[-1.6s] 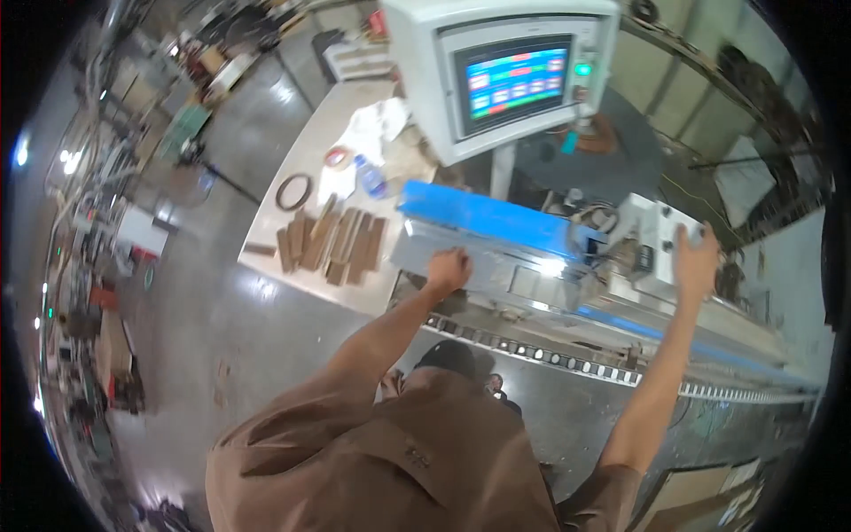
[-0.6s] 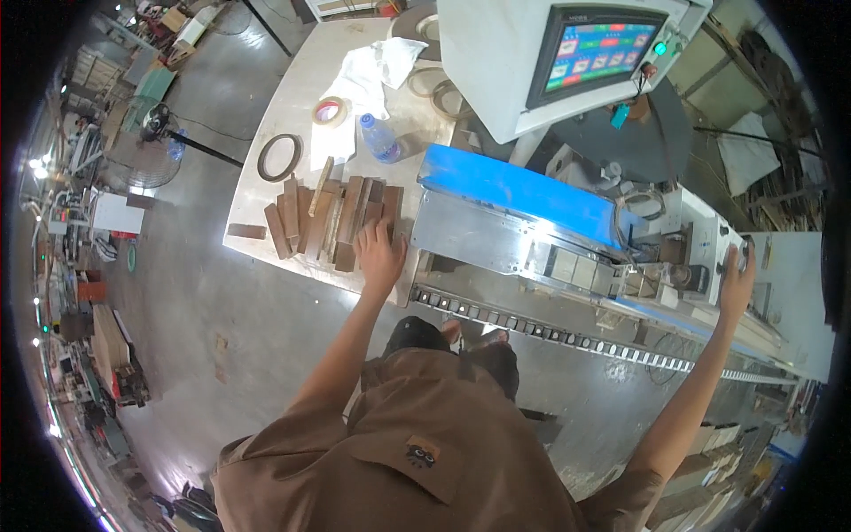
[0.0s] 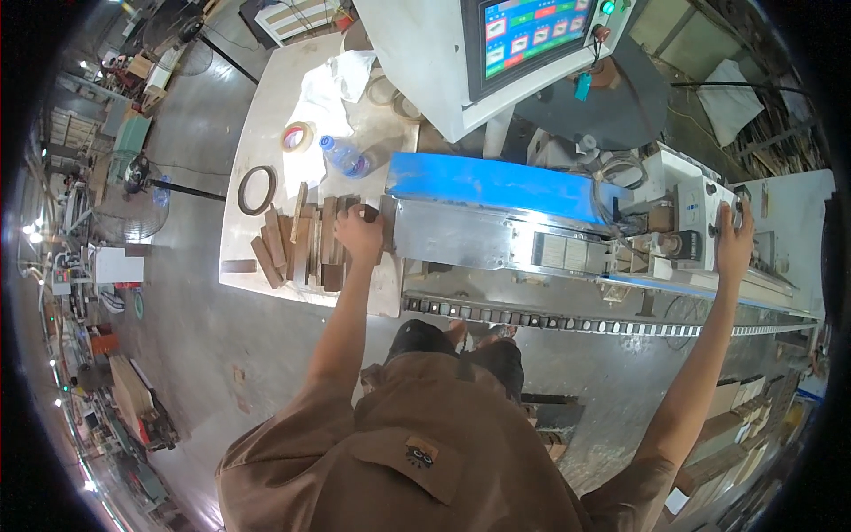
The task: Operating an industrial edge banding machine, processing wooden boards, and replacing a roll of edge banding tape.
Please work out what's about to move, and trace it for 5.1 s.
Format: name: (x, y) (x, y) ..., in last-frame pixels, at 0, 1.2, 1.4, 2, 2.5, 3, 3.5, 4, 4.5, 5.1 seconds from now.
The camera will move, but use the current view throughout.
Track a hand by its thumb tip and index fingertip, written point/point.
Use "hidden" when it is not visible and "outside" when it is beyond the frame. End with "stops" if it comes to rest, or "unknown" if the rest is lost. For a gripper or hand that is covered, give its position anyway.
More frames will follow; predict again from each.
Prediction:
short brown wooden strip: (368, 214) (536, 238) (530, 229) (539, 229) (539, 224) (539, 222) (538, 222) (536, 221) (535, 221) (544, 224)
left hand: (377, 218)/(359, 211) (543, 253)/(557, 240) (537, 243)/(548, 234) (517, 239)/(539, 232) (514, 241)/(535, 229) (515, 236)/(534, 227) (513, 236)/(533, 225) (510, 237)/(534, 220) (508, 240)/(532, 220) (522, 239)/(544, 227)

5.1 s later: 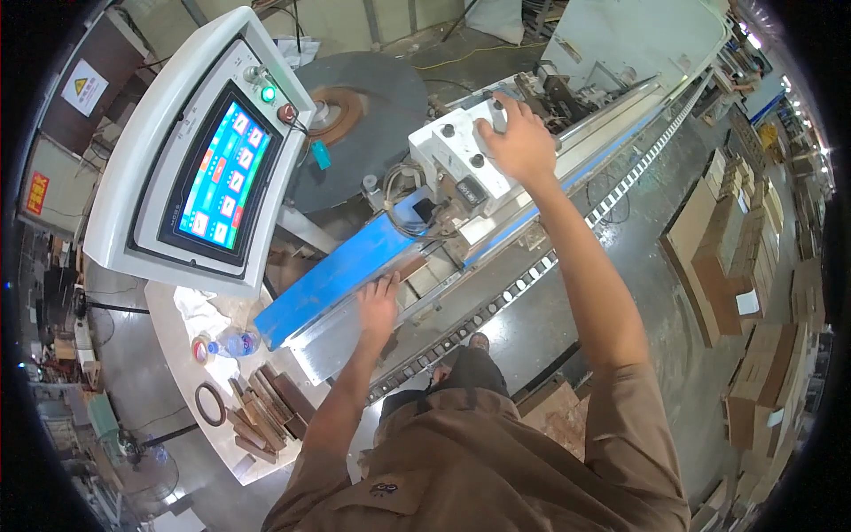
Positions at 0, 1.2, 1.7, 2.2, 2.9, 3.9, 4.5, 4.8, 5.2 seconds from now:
short brown wooden strip: (294, 398) (294, 398) (286, 397) (284, 391) (351, 332) (359, 338) (359, 338) (357, 355) (369, 364)
left hand: (390, 296)/(395, 273) (344, 347)/(337, 341) (305, 396)/(286, 397) (309, 387)/(290, 386) (363, 337)/(343, 326) (338, 323)/(349, 319) (358, 322)/(358, 319) (352, 337)/(364, 334) (351, 337)/(334, 324)
right hand: (481, 124)/(501, 97) (498, 112)/(512, 88) (496, 109)/(508, 85) (495, 108)/(509, 83) (487, 117)/(501, 93) (477, 126)/(495, 101) (447, 189)/(464, 162) (371, 360)/(371, 352) (380, 369)/(384, 361)

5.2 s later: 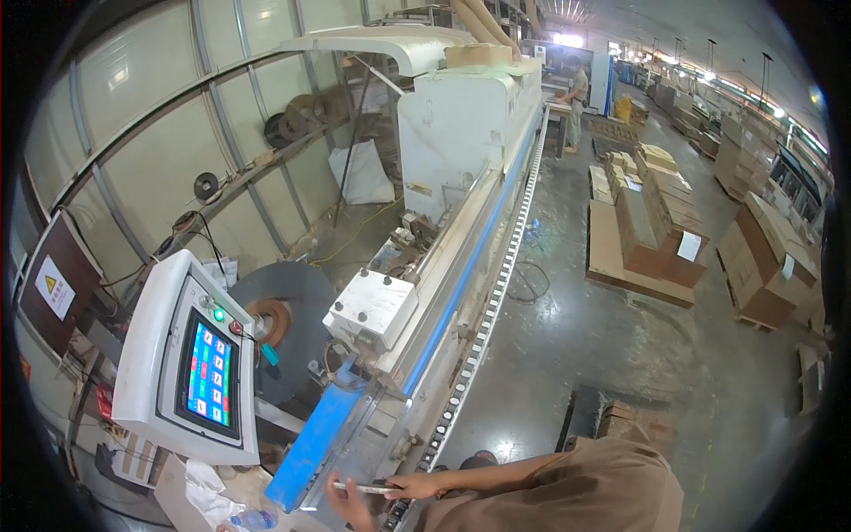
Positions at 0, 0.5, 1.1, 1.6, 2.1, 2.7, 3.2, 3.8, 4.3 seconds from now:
short brown wooden strip: (366, 488) (374, 484) (377, 488) (372, 492) (398, 495) (416, 484) (343, 478) (339, 476) (331, 478)
left hand: (348, 480)/(331, 475) (364, 484)/(365, 485) (369, 487)/(362, 484) (363, 488)/(351, 486) (414, 496)/(387, 480) (416, 500)/(401, 486) (352, 489)/(334, 480) (344, 485)/(336, 476) (338, 484)/(329, 479)
right hand: (381, 495)/(386, 491) (381, 485)/(392, 489) (392, 490)/(387, 491) (382, 488)/(380, 492) (389, 487)/(395, 495) (431, 474)/(416, 475) (434, 396)/(429, 392) (338, 308)/(347, 283) (333, 332)/(333, 309)

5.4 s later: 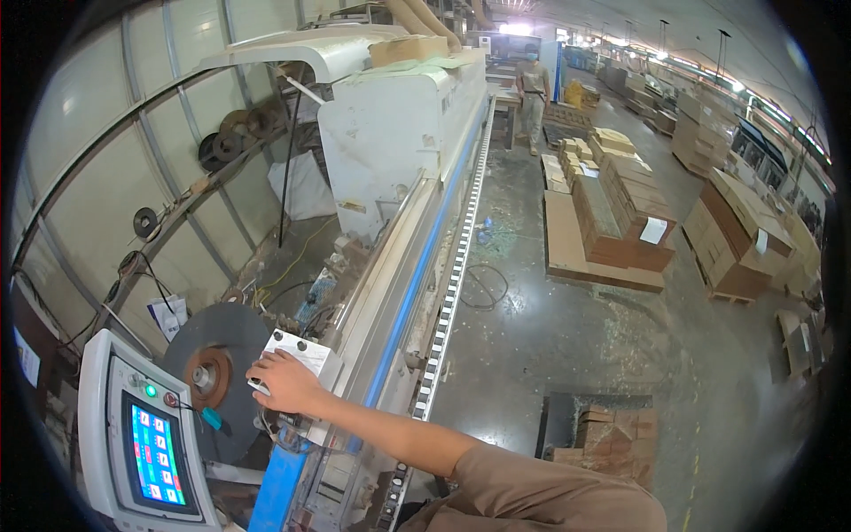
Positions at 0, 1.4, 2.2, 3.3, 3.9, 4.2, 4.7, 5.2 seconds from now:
right hand: (260, 395)/(252, 374) (258, 394)/(256, 376) (257, 394)/(256, 377) (256, 393)/(256, 376) (255, 393)/(254, 376) (260, 391)/(259, 375) (266, 379)/(264, 363) (274, 364)/(273, 348)

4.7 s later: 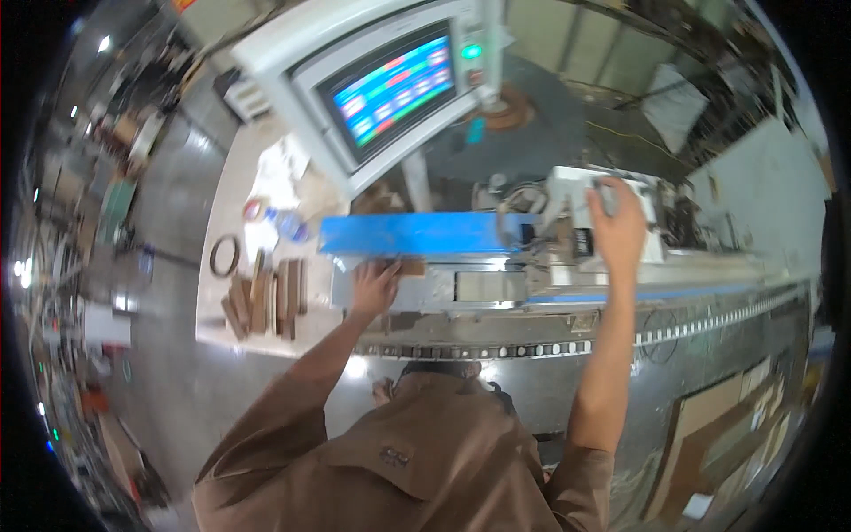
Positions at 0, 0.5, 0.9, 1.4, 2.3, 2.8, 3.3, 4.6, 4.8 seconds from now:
right hand: (592, 193)/(604, 182) (604, 193)/(614, 183) (608, 190)/(617, 182) (614, 190)/(623, 179) (624, 185)/(631, 177) (628, 183)/(635, 174) (626, 186)/(632, 178) (621, 185)/(628, 179) (620, 189)/(625, 183)

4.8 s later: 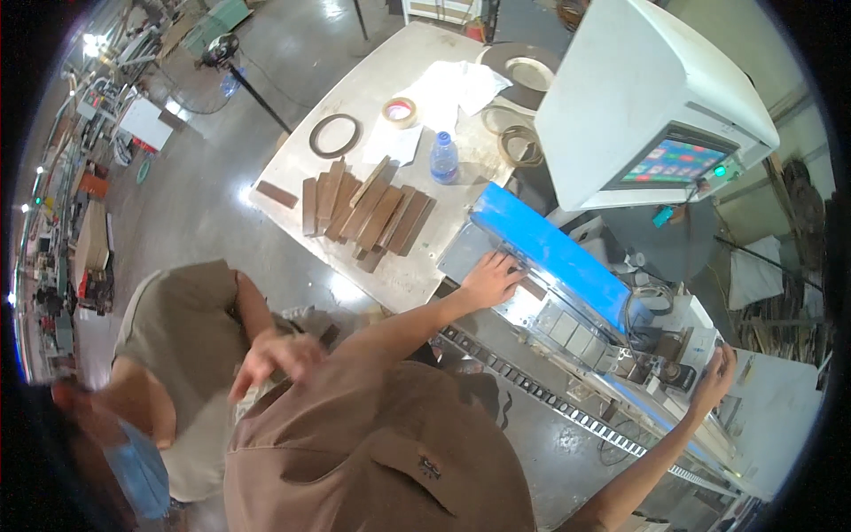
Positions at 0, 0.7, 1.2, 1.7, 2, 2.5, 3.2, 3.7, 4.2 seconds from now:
short brown wooden strip: (524, 282) (506, 263) (507, 258) (504, 258) (519, 271) (514, 266) (524, 275) stops
left hand: (513, 287)/(524, 272) (497, 270)/(505, 250) (501, 267)/(502, 247) (500, 266)/(496, 243) (507, 269)/(507, 247) (506, 272)/(514, 251) (516, 280)/(523, 260) (517, 280)/(524, 270) (516, 281)/(525, 271)
right hand: (720, 350)/(722, 345) (710, 340)/(716, 339) (706, 336)/(714, 335) (709, 334)/(715, 332) (710, 330)/(715, 329) (710, 332)/(714, 331) (705, 326)/(725, 323) (694, 320)/(715, 314) (695, 322)/(715, 316)

